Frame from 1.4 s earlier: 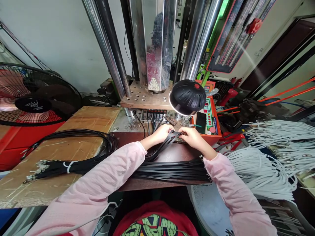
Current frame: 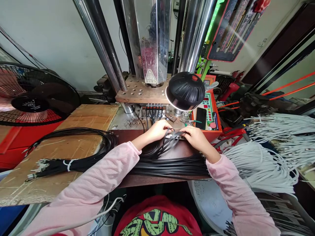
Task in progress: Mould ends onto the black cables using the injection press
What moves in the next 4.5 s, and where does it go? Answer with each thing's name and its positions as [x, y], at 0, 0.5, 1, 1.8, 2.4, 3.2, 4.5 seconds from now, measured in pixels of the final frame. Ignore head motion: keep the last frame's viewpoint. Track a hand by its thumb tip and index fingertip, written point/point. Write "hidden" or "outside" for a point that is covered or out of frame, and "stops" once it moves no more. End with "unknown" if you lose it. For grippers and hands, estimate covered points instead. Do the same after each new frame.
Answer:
right hand: [184, 134]/[179, 134] [185, 132]/[180, 131] [189, 140]/[184, 139] [186, 136]/[183, 136] [188, 136]/[183, 137] [186, 137]/[181, 135] [186, 135]/[184, 135]

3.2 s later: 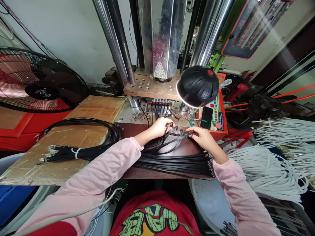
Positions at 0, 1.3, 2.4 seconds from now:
left hand: [173, 129]/[176, 129] [174, 129]/[175, 130] [168, 131]/[168, 132]
right hand: [190, 135]/[186, 133] [191, 133]/[189, 133] [227, 175]/[211, 171]

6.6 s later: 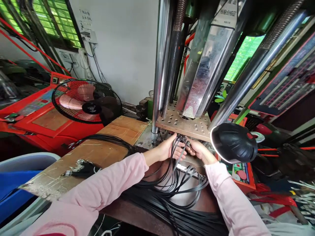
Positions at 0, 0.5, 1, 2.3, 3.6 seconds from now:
small bunch of black cables: [183, 191] [183, 191] [183, 191] [183, 191] [176, 186]
small bunch of black cables: [173, 157] [163, 161] hidden [117, 145] [132, 140]
metal jig bar: [183, 140] [183, 141] [183, 141] [203, 154] [211, 202]
left hand: [178, 132]/[185, 147] [180, 142]/[179, 149] unknown

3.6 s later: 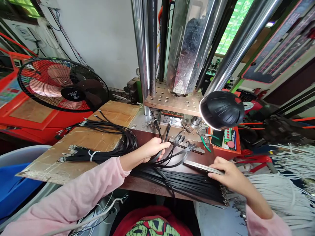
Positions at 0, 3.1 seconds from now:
metal jig bar: [203, 168] [184, 166]

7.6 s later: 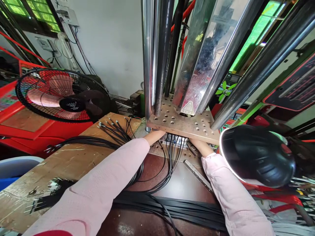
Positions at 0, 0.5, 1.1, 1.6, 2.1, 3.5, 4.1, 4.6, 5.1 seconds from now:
metal jig bar: [198, 175] [198, 175] [198, 175] [198, 175] [198, 175] [198, 171] [196, 181] [201, 183] [201, 183]
small bunch of black cables: hidden hidden hidden hidden hidden hidden hidden [174, 210] [185, 211]

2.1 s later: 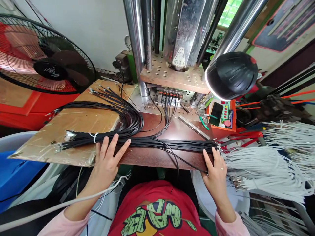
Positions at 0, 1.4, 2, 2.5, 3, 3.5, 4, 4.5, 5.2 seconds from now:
metal jig bar: [194, 128] [190, 124] [188, 130] [192, 131] stops
small bunch of black cables: hidden hidden hidden [171, 142] [179, 142] [176, 128] [175, 129] [175, 126] [176, 128]
left hand: [114, 160]/[129, 142] [167, 148]/[168, 142] [165, 145]/[165, 145] [167, 139]/[167, 142] [163, 138]/[168, 137] [170, 128]/[168, 139] [179, 120]/[182, 122] [193, 127]/[190, 127] [194, 124]/[191, 125]
right hand: [209, 168]/[205, 150] [192, 127]/[190, 121] [188, 131]/[184, 127] [181, 144]/[178, 143] [216, 146]/[213, 147] [208, 124]/[203, 121] [201, 127]/[197, 125] [196, 122]/[192, 117] [200, 122]/[197, 122]

